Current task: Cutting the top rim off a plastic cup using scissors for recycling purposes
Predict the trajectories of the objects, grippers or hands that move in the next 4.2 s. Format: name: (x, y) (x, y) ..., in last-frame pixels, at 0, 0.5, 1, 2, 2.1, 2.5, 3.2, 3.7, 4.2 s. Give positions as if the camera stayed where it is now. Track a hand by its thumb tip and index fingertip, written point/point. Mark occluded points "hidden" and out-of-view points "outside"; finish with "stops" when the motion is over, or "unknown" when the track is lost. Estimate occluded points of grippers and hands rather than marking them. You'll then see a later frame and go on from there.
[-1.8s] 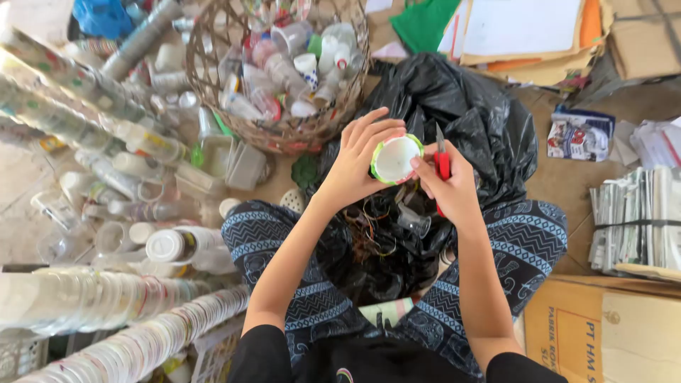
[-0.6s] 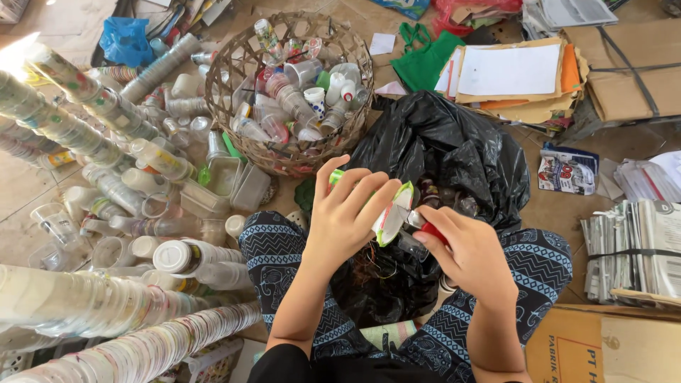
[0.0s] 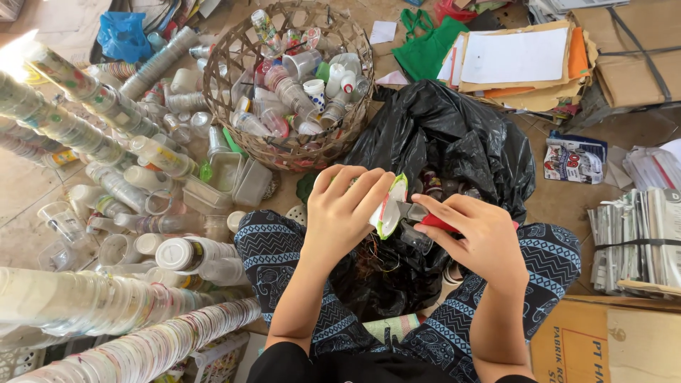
white plastic cup with green and red label: (380, 203) (379, 202) (382, 197) (381, 183) (383, 183) (385, 173) (421, 161) (397, 190) (367, 212)
red utility knife: (434, 220) (430, 215) (435, 210) (453, 196) (456, 196) (452, 213) (462, 217) (453, 213) (443, 220)
left hand: (380, 186)/(395, 175) (378, 185)/(394, 174) (377, 187)/(393, 167) (393, 205)/(372, 149) (395, 203)/(374, 147) (403, 196)/(400, 171) (380, 177)/(399, 159) (414, 226)/(385, 161) (419, 217)/(344, 194)
right hand: (421, 222)/(415, 200) (417, 218)/(403, 201) (423, 216)/(406, 197) (434, 199)/(443, 197) (432, 194)/(438, 194) (455, 210)/(436, 172) (449, 218)/(451, 198) (444, 219)/(457, 175) (437, 230)/(436, 206)

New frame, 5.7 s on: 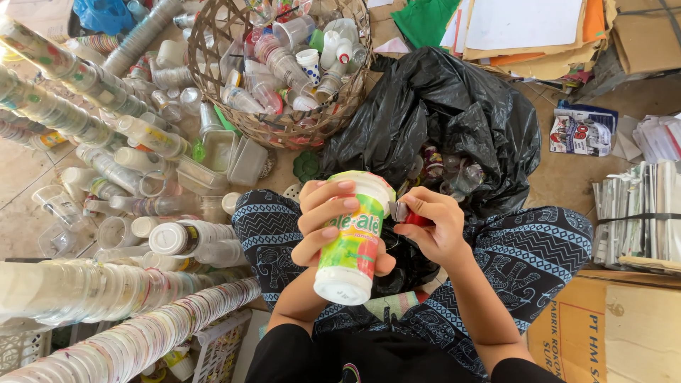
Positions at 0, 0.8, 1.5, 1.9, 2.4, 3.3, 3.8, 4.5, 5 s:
white plastic cup with green and red label: (353, 236) (331, 205) (328, 193) (340, 195) (337, 193) (343, 197) (333, 199) (345, 208) (353, 215)
red utility knife: (411, 215) (411, 216) (409, 207) (408, 203) (413, 197) (423, 199) (419, 207) (427, 208) (434, 209)
left hand: (399, 263)/(336, 240) (353, 238)/(316, 188) (343, 207)/(311, 172) (380, 213)/(325, 178) (364, 208)/(321, 176) (370, 213)/(331, 176) (338, 220)/(317, 178) (363, 224)/(337, 182) (389, 232)/(345, 190)
right hand: (400, 228)/(402, 199) (394, 226)/(401, 202) (390, 216)/(399, 193) (388, 206)/(396, 188) (391, 206)/(401, 184) (407, 210)/(412, 186) (402, 218)/(408, 192) (416, 222)/(413, 200) (420, 222)/(419, 196)

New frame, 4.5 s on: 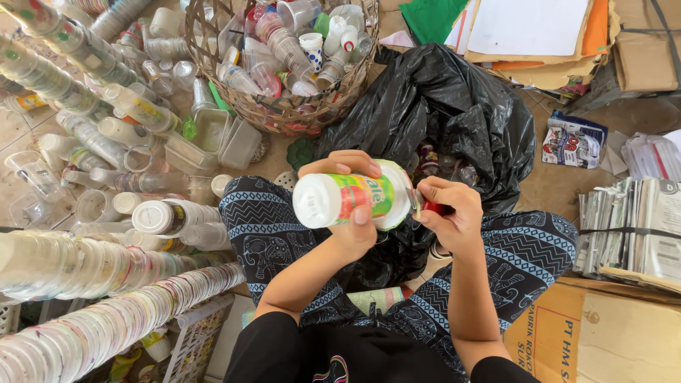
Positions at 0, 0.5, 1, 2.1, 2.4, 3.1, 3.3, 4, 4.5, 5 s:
white plastic cup with green and red label: (351, 197) (358, 205) (346, 206) (350, 191) (354, 193) (358, 190) (361, 186) (358, 186) (346, 180) (350, 186)
red utility knife: (429, 205) (435, 207) (421, 213) (419, 201) (426, 202) (428, 201) (428, 196) (428, 200) (412, 211) (411, 216)
left hand: (370, 214)/(343, 170) (394, 224)/(352, 179) (385, 223)/(334, 180) (370, 204)/(331, 172) (372, 210)/(336, 174) (375, 203)/(345, 167) (383, 196)/(347, 166) (393, 206)/(339, 163) (340, 195)/(310, 139) (376, 181)/(318, 150)
right hand: (417, 218)/(415, 196) (420, 219)/(420, 193) (410, 228)/(409, 201) (404, 212)/(414, 186) (416, 213)/(417, 188) (419, 216)/(420, 186) (420, 209)/(420, 181) (422, 215)/(420, 185) (396, 221)/(408, 190) (399, 227)/(410, 200)

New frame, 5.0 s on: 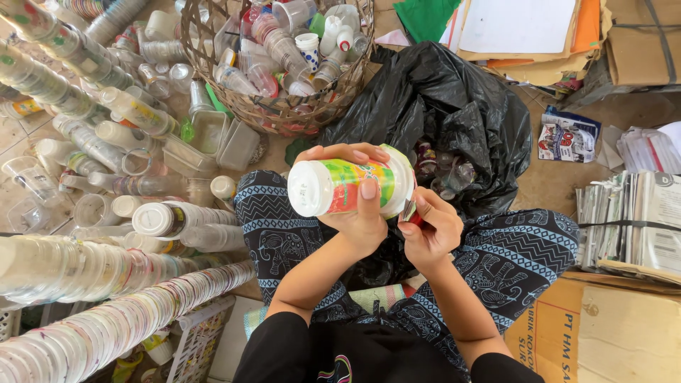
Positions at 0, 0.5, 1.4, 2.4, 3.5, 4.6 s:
white plastic cup with green and red label: (351, 185) (342, 181) (342, 188) (362, 200) (380, 201) (377, 198)
red utility knife: (412, 215) (413, 210) (421, 206) (432, 208) (440, 204) (443, 208)
left hand: (377, 180)/(318, 148) (364, 174)/(303, 146) (369, 183)/(310, 152) (386, 210)/(332, 168) (400, 200)/(353, 160) (415, 211)/(374, 172)
right hand: (400, 226)/(411, 199) (398, 216)/(409, 195) (406, 212)/(415, 190) (423, 219)/(417, 189) (424, 216)/(421, 191) (436, 216)/(427, 191)

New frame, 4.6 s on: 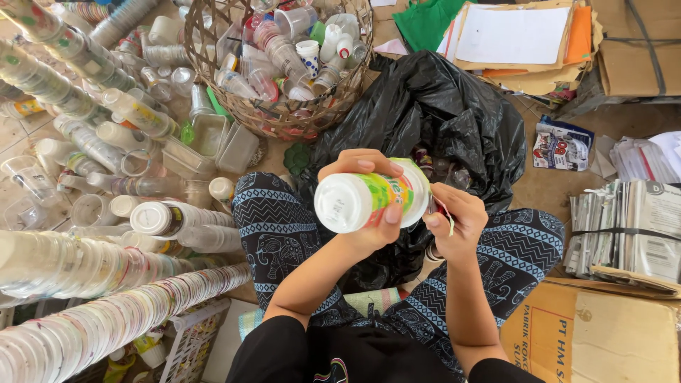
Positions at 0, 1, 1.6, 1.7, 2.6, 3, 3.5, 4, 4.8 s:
white plastic cup with green and red label: (371, 197) (377, 189) (365, 179) (367, 187) (359, 198) (357, 204) (376, 212) (360, 204) (356, 200)
red utility knife: (436, 209) (438, 211) (431, 208) (432, 206) (431, 219) (431, 222) (442, 215) (433, 222) (429, 222)
left hand: (408, 209)/(369, 172) (413, 208)/(350, 155) (385, 187)/(309, 129) (401, 188)/(313, 140) (379, 196)/(323, 151) (377, 210)/(318, 160) (407, 226)/(342, 153) (385, 225)/(336, 136) (391, 224)/(348, 168)
right hand: (430, 216)/(421, 192) (429, 223)/(423, 200) (416, 208)/(417, 192) (420, 204)/(416, 188) (417, 222)/(414, 203) (415, 228)/(413, 205) (430, 219)/(424, 196) (421, 227)/(414, 206) (415, 229)/(417, 214)

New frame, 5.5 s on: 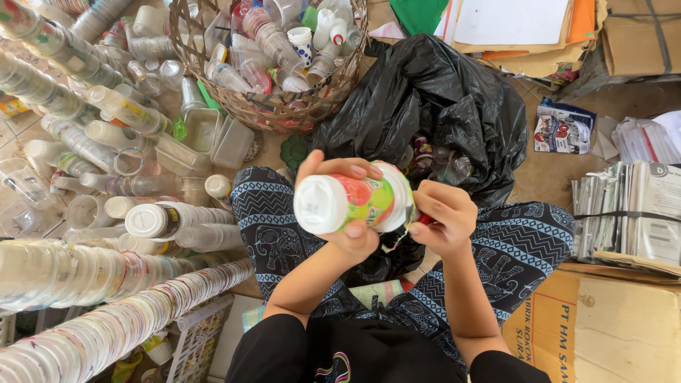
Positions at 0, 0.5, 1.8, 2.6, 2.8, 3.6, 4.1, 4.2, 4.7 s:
white plastic cup with green and red label: (353, 200) (341, 196) (340, 196) (341, 182) (347, 180) (363, 188) (362, 188) (351, 189) (366, 195)
red utility knife: (421, 217) (410, 218) (419, 212) (413, 201) (414, 197) (428, 198) (426, 204) (419, 204) (425, 198)
left hand: (361, 226)/(313, 152) (350, 211)/(308, 155) (347, 215)/(310, 154) (354, 194)/(318, 134) (367, 192)/(326, 129) (384, 206)/(335, 135) (376, 213)/(329, 130) (365, 213)/(315, 129) (384, 223)/(344, 132)
right hand: (406, 225)/(408, 206) (401, 225)/(398, 206) (403, 220)/(404, 196) (403, 204)/(396, 183) (402, 200)/(395, 179) (414, 204)/(410, 182) (419, 199)/(407, 187) (415, 204)/(405, 189) (427, 202)/(411, 182)

